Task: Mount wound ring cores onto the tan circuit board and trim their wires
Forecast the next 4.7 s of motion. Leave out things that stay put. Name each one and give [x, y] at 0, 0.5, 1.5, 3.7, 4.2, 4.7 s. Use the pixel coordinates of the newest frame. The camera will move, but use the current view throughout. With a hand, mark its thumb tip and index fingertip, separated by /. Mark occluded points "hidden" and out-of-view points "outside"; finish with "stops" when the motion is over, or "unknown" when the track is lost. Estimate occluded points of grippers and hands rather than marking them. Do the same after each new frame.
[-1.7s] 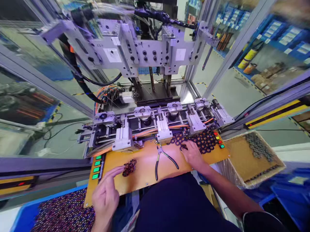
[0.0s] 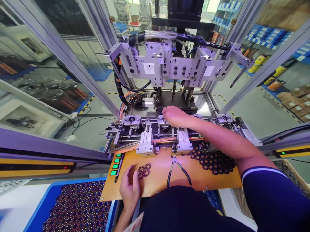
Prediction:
black unwound ring core: hidden hidden [204, 161] [195, 118] stops
right hand: [169, 119]/[168, 120] [167, 119]/[167, 121] [207, 162]/[203, 157] [202, 119]/[194, 117] [202, 124]/[194, 120] [207, 171]/[208, 168]

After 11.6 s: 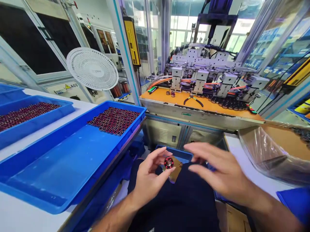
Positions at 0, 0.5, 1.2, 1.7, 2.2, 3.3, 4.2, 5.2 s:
red wire-wound ring core: [169, 163] [170, 161] [175, 165] [176, 167] [180, 171] [180, 173] [178, 174] [178, 178]
left hand: [172, 167]/[167, 148] [173, 168]/[166, 147] [175, 173]/[172, 148] [177, 178]/[179, 161] [180, 178]/[183, 166] [180, 185]/[183, 167] [178, 185]/[181, 167] [176, 191]/[183, 174]
right hand: [196, 165]/[189, 149] [184, 188]/[184, 188] [179, 169]/[181, 168] [182, 165]/[182, 170] [184, 170]/[187, 176] [186, 164]/[188, 169] [185, 173]/[186, 178] [186, 184]/[185, 176]

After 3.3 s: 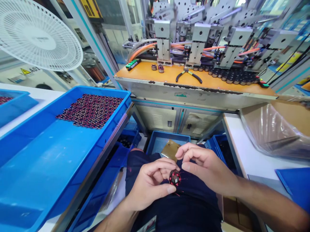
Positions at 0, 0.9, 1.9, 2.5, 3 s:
red wire-wound ring core: [175, 178] [171, 180] [172, 189] [173, 181] [174, 177]
left hand: [175, 192]/[178, 171] [172, 194]/[175, 172] [169, 208]/[178, 182] [177, 197]/[178, 176] [171, 184]/[175, 174]
right hand: [182, 165]/[185, 170] [180, 177]/[183, 182] [183, 194]/[180, 187] [185, 179]/[182, 181] [185, 179]/[183, 183]

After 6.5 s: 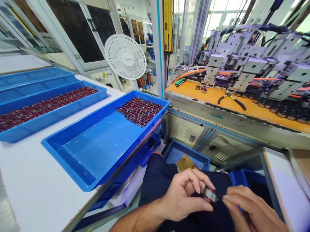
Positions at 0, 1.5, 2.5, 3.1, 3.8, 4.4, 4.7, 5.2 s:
green and black cutting pliers: [230, 97] [230, 97] [230, 97] [230, 97] [224, 134] [216, 190] [211, 193] [209, 192]
red wire-wound ring core: [210, 195] [236, 198] [207, 179] [200, 173] [183, 157] [194, 164] [198, 167] [198, 170]
left hand: [214, 215]/[198, 192] [229, 212]/[236, 198] [205, 185]/[212, 176] [197, 178]/[206, 174] [181, 164]/[186, 159] [191, 171]/[198, 167] [195, 174]/[203, 170] [196, 177]/[204, 174]
right hand: [230, 201]/[228, 198] [238, 199]/[249, 200] [230, 185]/[232, 192] [212, 178]/[212, 183] unknown

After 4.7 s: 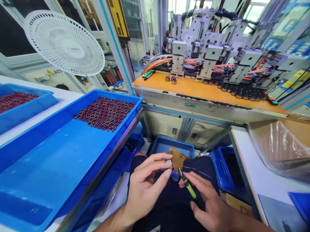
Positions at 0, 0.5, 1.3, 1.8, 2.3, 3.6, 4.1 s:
green and black cutting pliers: [187, 184] [186, 182] [195, 183] [191, 187] [188, 187] [201, 83] hidden
red wire-wound ring core: [170, 164] [170, 166] [171, 169] [172, 170] [169, 171] [133, 169] [63, 132]
left hand: [168, 171]/[174, 166] [169, 174]/[174, 170] [168, 176]/[161, 168] [167, 179]/[160, 170] [165, 178]/[160, 171] [128, 173]/[136, 163] [74, 131]/[72, 129]
right hand: [197, 198]/[185, 175] [193, 198]/[184, 175] [202, 200]/[191, 174] [203, 213]/[191, 183] [201, 212]/[188, 181] [198, 89]/[200, 82] unknown

